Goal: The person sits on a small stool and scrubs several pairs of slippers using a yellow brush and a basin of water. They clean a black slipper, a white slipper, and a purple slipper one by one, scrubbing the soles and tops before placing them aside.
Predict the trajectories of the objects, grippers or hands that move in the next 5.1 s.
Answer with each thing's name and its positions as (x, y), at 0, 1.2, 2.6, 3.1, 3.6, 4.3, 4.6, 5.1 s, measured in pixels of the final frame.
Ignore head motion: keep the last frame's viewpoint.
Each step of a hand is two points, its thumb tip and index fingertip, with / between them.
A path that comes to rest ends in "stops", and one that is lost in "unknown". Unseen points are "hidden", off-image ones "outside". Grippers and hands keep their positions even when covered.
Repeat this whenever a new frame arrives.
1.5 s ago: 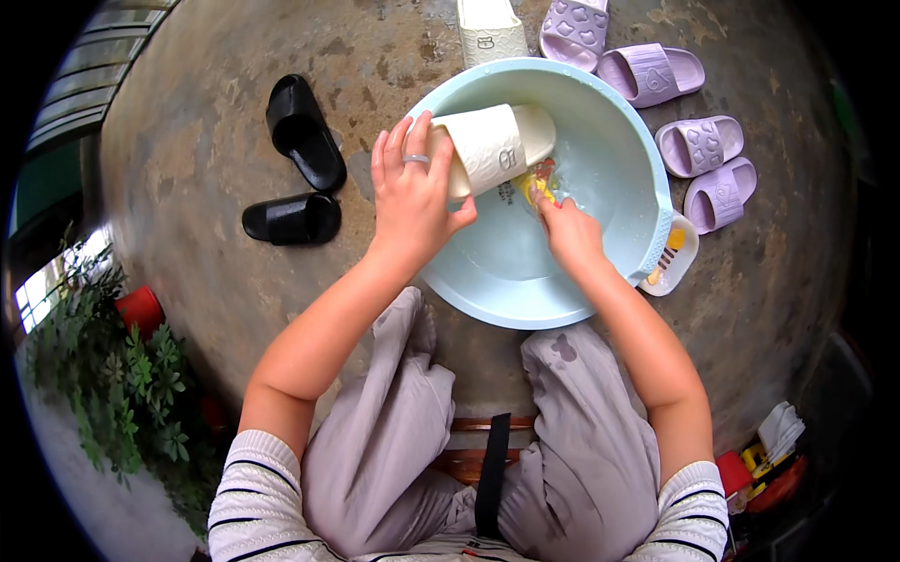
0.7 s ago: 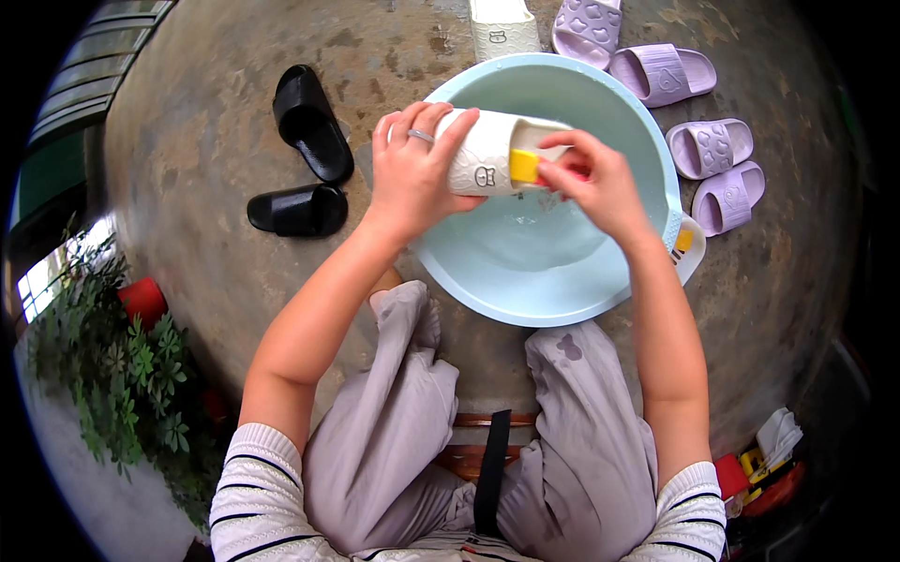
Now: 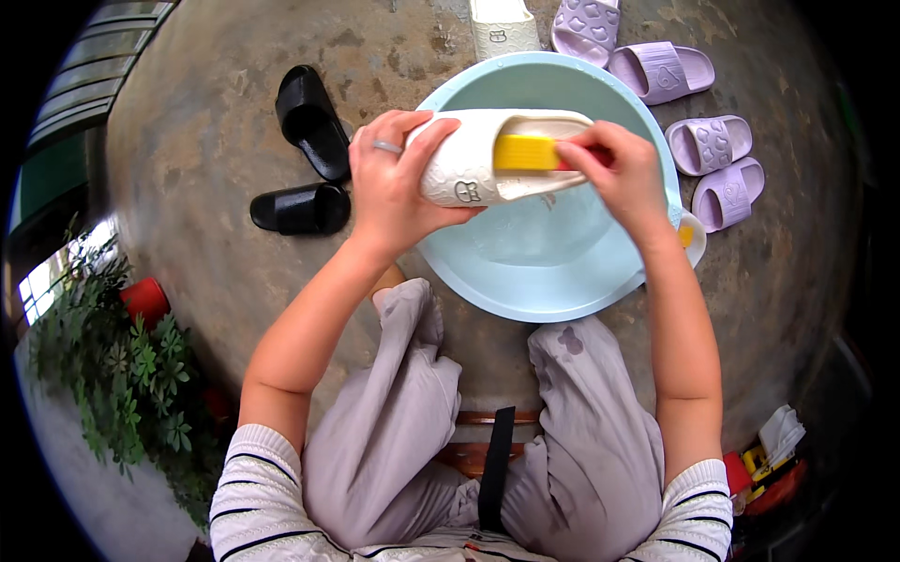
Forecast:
white slipper: (481, 156) (504, 127) (541, 175) (537, 189) (516, 167) (516, 176) (514, 159) (503, 149)
yellow scrub brush: (534, 153) (555, 176) (591, 145) (566, 135) (592, 137) (583, 161) (587, 163) (538, 150)
left hand: (467, 196)/(450, 123) (496, 176)/(437, 122) (515, 196)/(531, 166) (504, 217)/(529, 172) (499, 209)/(516, 142) (512, 226)/(491, 170) (530, 187)/(512, 187) (505, 217)/(491, 164)
right hand: (565, 145)/(577, 148) (579, 224)/(579, 187) (601, 166)/(600, 150) (577, 167)/(578, 151) (604, 186)/(599, 153) (574, 193)/(577, 176) (591, 186)/(590, 165) (573, 188)/(574, 145)

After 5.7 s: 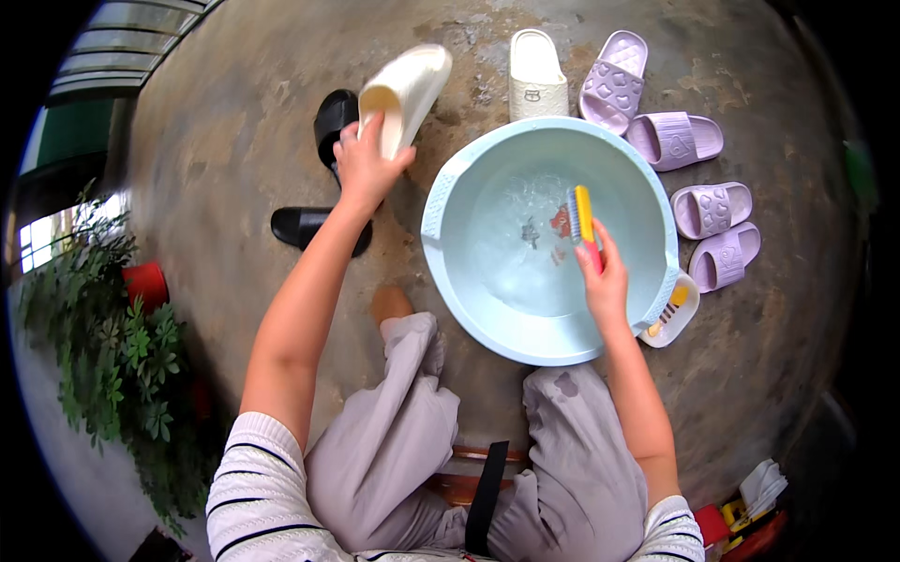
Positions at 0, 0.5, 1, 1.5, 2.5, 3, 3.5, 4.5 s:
white slipper: (401, 98) (441, 141) stops
white slipper: (537, 79) (537, 79) (495, 16) (508, 244) (518, 213) (540, 216) (509, 230) (514, 225)
yellow scrub brush: (582, 219) (545, 239) (520, 221) (598, 239) (581, 219) (560, 212) (594, 190) (595, 217)
left hand: (410, 155)/(381, 116) (481, 104)/(474, 66) (535, 50)/(519, 34) (541, 252)/(532, 234) (535, 231)/(486, 171) (509, 270)/(513, 172) (474, 266)/(503, 194) (479, 255)/(516, 205)
right hand: (579, 248)/(595, 221) (551, 279)/(557, 237) (547, 244)/(537, 207) (604, 233)/(592, 228) (578, 243)/(581, 217) (584, 244)/(585, 205) (597, 224)/(596, 196) (596, 250)/(590, 220)

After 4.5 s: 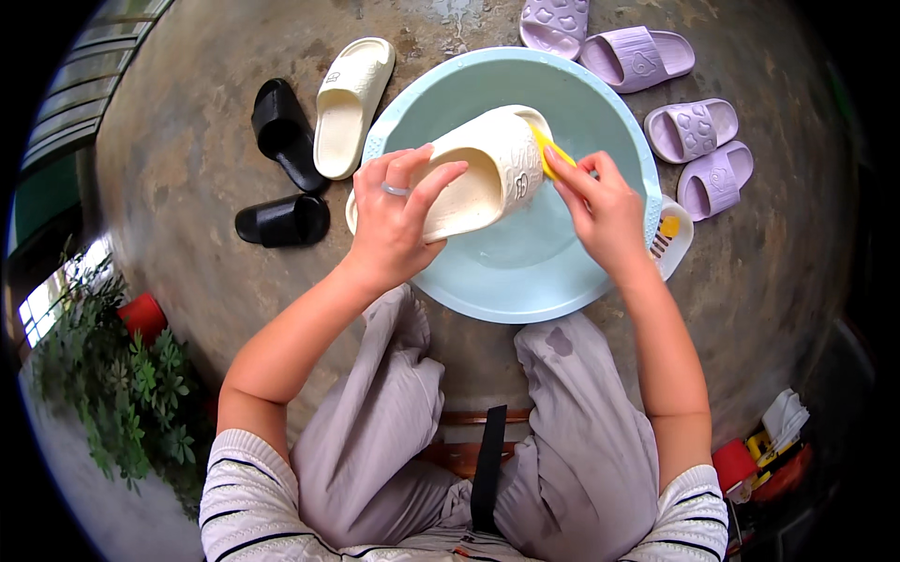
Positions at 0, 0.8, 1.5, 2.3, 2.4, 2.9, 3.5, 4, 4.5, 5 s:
white slipper: (457, 176) (471, 175) (479, 206) (482, 152) (489, 154) (490, 165) (476, 174) (481, 178) (479, 178) (491, 162)
yellow scrub brush: (553, 150) (544, 148) (513, 153) (463, 201) (481, 177) (555, 123) (546, 169) (490, 149) (562, 152) (460, 202)
left hand: (430, 216)/(448, 154) (463, 187)/(465, 181) (461, 187)/(463, 178) (460, 208)/(448, 116) (460, 208)/(453, 117) (468, 214)/(462, 148) (441, 162)/(479, 179) (482, 190)/(478, 185) (451, 239)/(452, 197) (463, 231)/(441, 148)
right hand: (561, 188)/(547, 155) (554, 179)/(552, 150) (527, 192)/(520, 163) (497, 223)/(484, 192) (511, 209)/(495, 179) (565, 153)/(565, 124) (548, 206)/(549, 173) (520, 165)/(512, 146) (571, 178)/(573, 157) (501, 223)/(485, 192)

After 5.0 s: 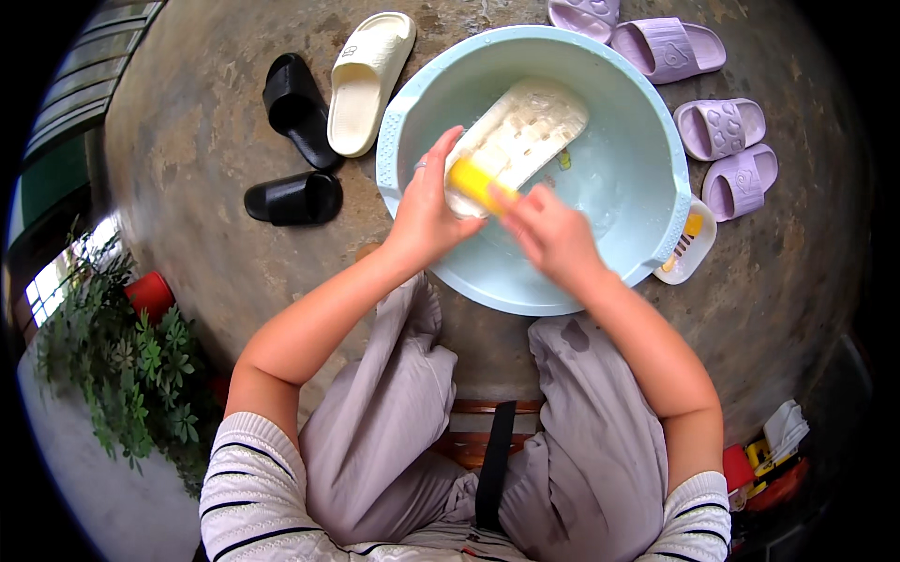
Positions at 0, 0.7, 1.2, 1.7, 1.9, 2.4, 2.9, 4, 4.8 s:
white slipper: (515, 145) (522, 145) (524, 143) (524, 145) (534, 147) (521, 147) (528, 163) (527, 157) (529, 153)
yellow scrub brush: (480, 185) (510, 142) (495, 135) (529, 190) (505, 123) (535, 156) (546, 110) (585, 148) (556, 118)
left hand: (482, 215)/(461, 128) (486, 208)/(465, 118) (480, 205)/(461, 110) (483, 204)/(466, 103) (487, 208)/(472, 108) (482, 203)/(465, 101) (509, 208)/(524, 135) (510, 180)/(537, 145) (506, 166)/(521, 132)
right hand: (522, 209)/(506, 176) (538, 177)/(527, 144) (511, 188)/(505, 153) (538, 213)/(534, 177) (522, 170)/(516, 134) (544, 191)/(537, 159) (551, 143)/(550, 115) (585, 184)/(591, 155) (560, 158)/(556, 126)

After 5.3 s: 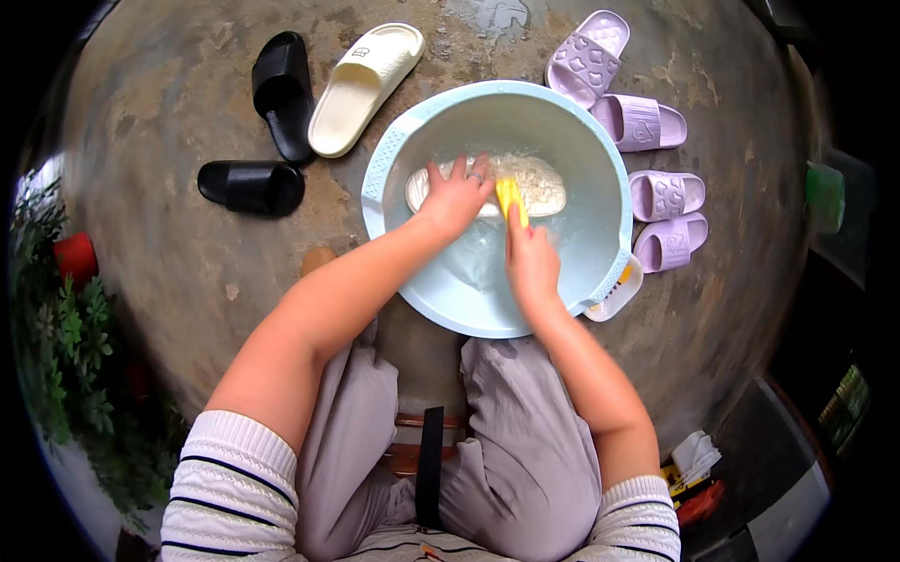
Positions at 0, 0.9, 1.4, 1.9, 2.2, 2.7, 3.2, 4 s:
white slipper: (487, 187) (488, 185) (496, 187) (493, 181) (491, 174) (483, 191) (474, 193) (319, 44)
yellow scrub brush: (510, 200) (510, 193) (536, 174) (551, 159) (572, 175) (543, 202) (494, 208) (621, 130)
left hand: (466, 202)/(483, 171) (462, 205)/(475, 173) (467, 202)/(478, 173) (463, 200)/(477, 171) (467, 215)/(464, 177) (462, 193)/(469, 195) (452, 200)/(463, 210) (300, 57)/(307, 48)
right hand: (517, 229)/(517, 199) (518, 231)/(517, 197) (533, 211)/(538, 183) (548, 195)/(556, 169) (562, 209)/(575, 181) (538, 237)/(547, 207) (522, 244)/(528, 206) (614, 165)/(626, 141)

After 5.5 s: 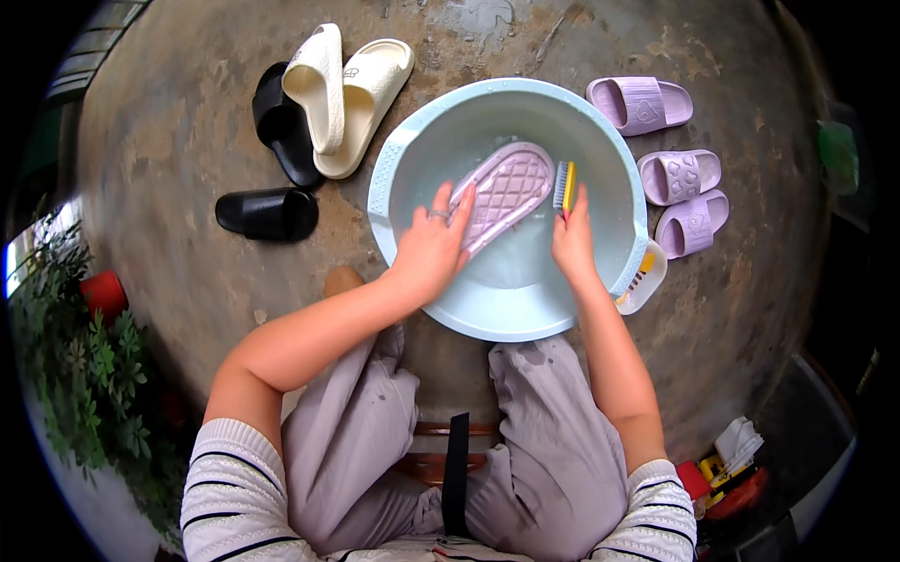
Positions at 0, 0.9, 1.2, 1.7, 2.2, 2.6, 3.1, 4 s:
yellow scrub brush: (565, 188) (526, 154) (521, 174) (476, 207) (545, 183) (526, 176) (568, 168) (544, 146)
purple patterned slipper: (495, 200) (496, 180) (493, 196) (502, 179) (474, 193) (474, 185) (488, 191) (500, 190)
left hand: (465, 261)/(468, 187) (468, 246)/(464, 166) (460, 251)/(449, 172) (472, 231)/(468, 140) (439, 247)/(451, 188) (448, 241)/(453, 180) (464, 235)/(449, 194) (447, 230)/(463, 202)
right hand: (556, 218)/(574, 187) (525, 195)/(519, 162) (517, 215)/(509, 181) (493, 227)/(483, 193) (542, 214)/(551, 178) (514, 217)/(524, 182) (558, 195)/(575, 165) (543, 178)/(548, 148)

